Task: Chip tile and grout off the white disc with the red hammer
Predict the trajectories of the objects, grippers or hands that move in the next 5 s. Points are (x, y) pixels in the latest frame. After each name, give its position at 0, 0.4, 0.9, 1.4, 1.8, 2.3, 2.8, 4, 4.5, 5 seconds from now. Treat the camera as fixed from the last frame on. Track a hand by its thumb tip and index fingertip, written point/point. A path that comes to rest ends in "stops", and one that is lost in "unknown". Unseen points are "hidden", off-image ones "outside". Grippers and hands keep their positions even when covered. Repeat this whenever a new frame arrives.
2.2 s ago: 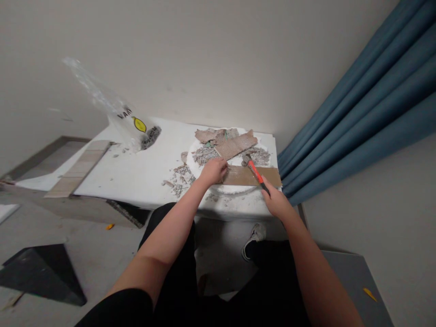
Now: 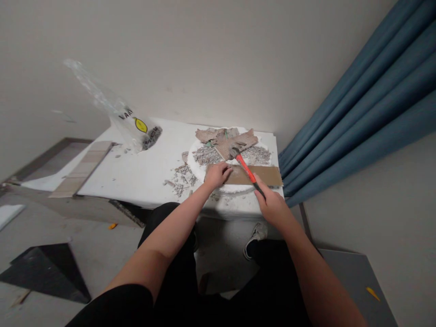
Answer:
red-handled hammer: (247, 170) (246, 173) (245, 174) (246, 172) (244, 175) (245, 174) (243, 178) (249, 178) stops
left hand: (231, 170)/(229, 174) (231, 171)/(228, 175) (232, 171)/(228, 175) (232, 171)/(228, 175) (232, 171)/(227, 176) (231, 174)/(229, 172) (207, 162)/(208, 154) (187, 189)/(189, 187) (189, 185)/(189, 179) (191, 173)/(189, 172)

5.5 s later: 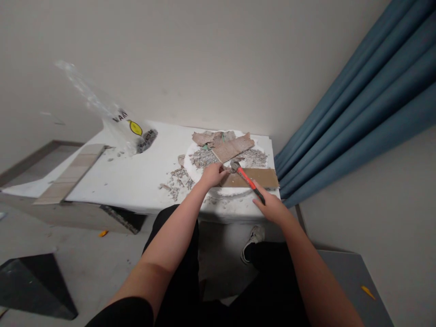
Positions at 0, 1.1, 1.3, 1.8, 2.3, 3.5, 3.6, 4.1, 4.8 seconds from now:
red-handled hammer: (247, 180) (250, 178) (250, 178) (250, 176) (250, 174) (244, 180) (246, 179) (257, 175) (259, 177)
small metal nail: (229, 170) (231, 171) (231, 170) (232, 171) (232, 170) (225, 165) (220, 163) hidden hidden
left hand: (227, 172)/(224, 172) (231, 170)/(226, 176) (232, 170)/(226, 176) (232, 172)/(228, 178) (232, 173)/(227, 178) (222, 167)/(225, 160) (218, 164)/(220, 158) (179, 174)/(177, 173) (193, 191)/(188, 191)
right hand: (255, 201)/(254, 180) (260, 197)/(258, 181) (259, 197)/(257, 182) (259, 195)/(257, 178) (258, 196)/(256, 179) (255, 200)/(253, 183) (255, 199)/(254, 183) (265, 194)/(265, 180) (265, 193)/(265, 180)

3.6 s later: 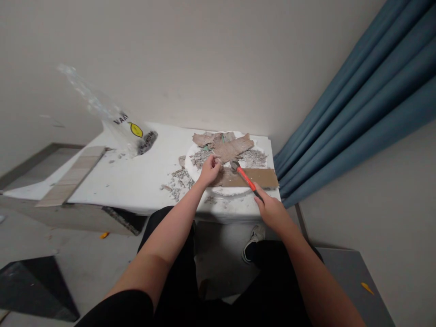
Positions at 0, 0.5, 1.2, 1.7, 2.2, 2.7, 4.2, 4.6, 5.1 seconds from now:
red-handled hammer: (246, 178) (257, 174) (259, 176) (259, 175) (259, 175) (259, 174) (251, 174) (249, 176) (248, 176)
left hand: (218, 164)/(221, 157) (180, 174)/(178, 173) (194, 190)/(190, 190) (228, 170)/(228, 169) (232, 171)/(229, 171) (233, 171)/(229, 172) (233, 173)/(230, 164) (232, 174)/(231, 163) (223, 170)/(225, 157)
right hand: (255, 198)/(254, 182) (265, 193)/(265, 179) (265, 192)/(265, 179) (265, 192)/(265, 179) (266, 192)/(265, 179) (266, 192)/(264, 179) (259, 194)/(257, 178) (258, 196)/(256, 178) (257, 197)/(255, 179)

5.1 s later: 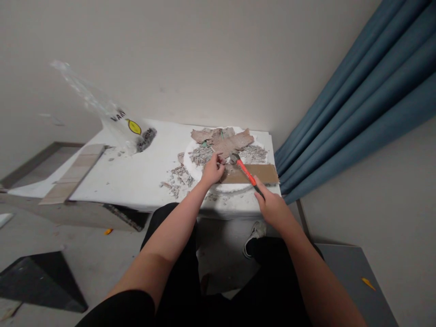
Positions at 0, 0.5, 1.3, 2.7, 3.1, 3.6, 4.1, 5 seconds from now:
left hand: (222, 167)/(223, 155) (186, 164)/(186, 157) (193, 185)/(190, 183) (231, 167)/(230, 167) (233, 168)/(232, 164) (233, 170)/(230, 162) (234, 170)/(231, 161) (225, 166)/(224, 154)

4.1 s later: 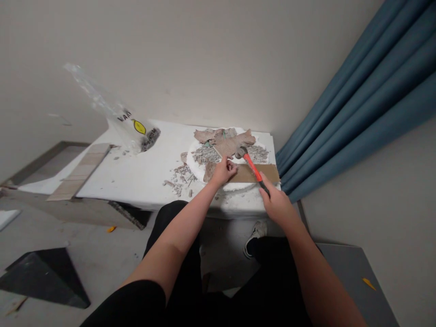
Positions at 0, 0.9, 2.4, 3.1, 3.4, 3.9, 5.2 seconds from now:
red-handled hammer: (253, 169) (247, 176) (263, 174) (264, 176) (267, 177) (268, 177) (252, 174)
small metal nail: hidden hidden hidden (226, 163) (236, 167) stops
left hand: (235, 170)/(233, 162) (227, 166)/(226, 154) (198, 175)/(191, 175) (228, 165)/(225, 164) (236, 168)/(234, 167) (236, 168)/(234, 167) (237, 170)/(235, 161)
right hand: (261, 191)/(260, 174) (258, 194)/(257, 178) (268, 191)/(268, 178) (269, 194)/(269, 179) (273, 193)/(272, 179) (273, 192)/(272, 178) (260, 193)/(261, 176)

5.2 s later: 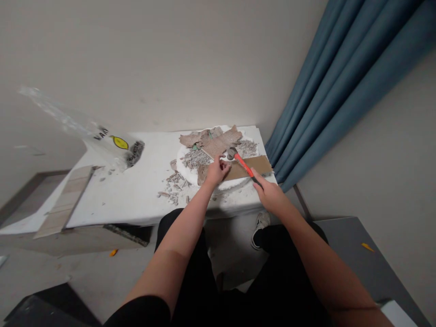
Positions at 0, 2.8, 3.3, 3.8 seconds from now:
red-handled hammer: (245, 166) (256, 167) stops
left hand: (230, 166)/(226, 157) (178, 173)/(175, 173) (188, 179)/(183, 177) (188, 181)/(184, 179)

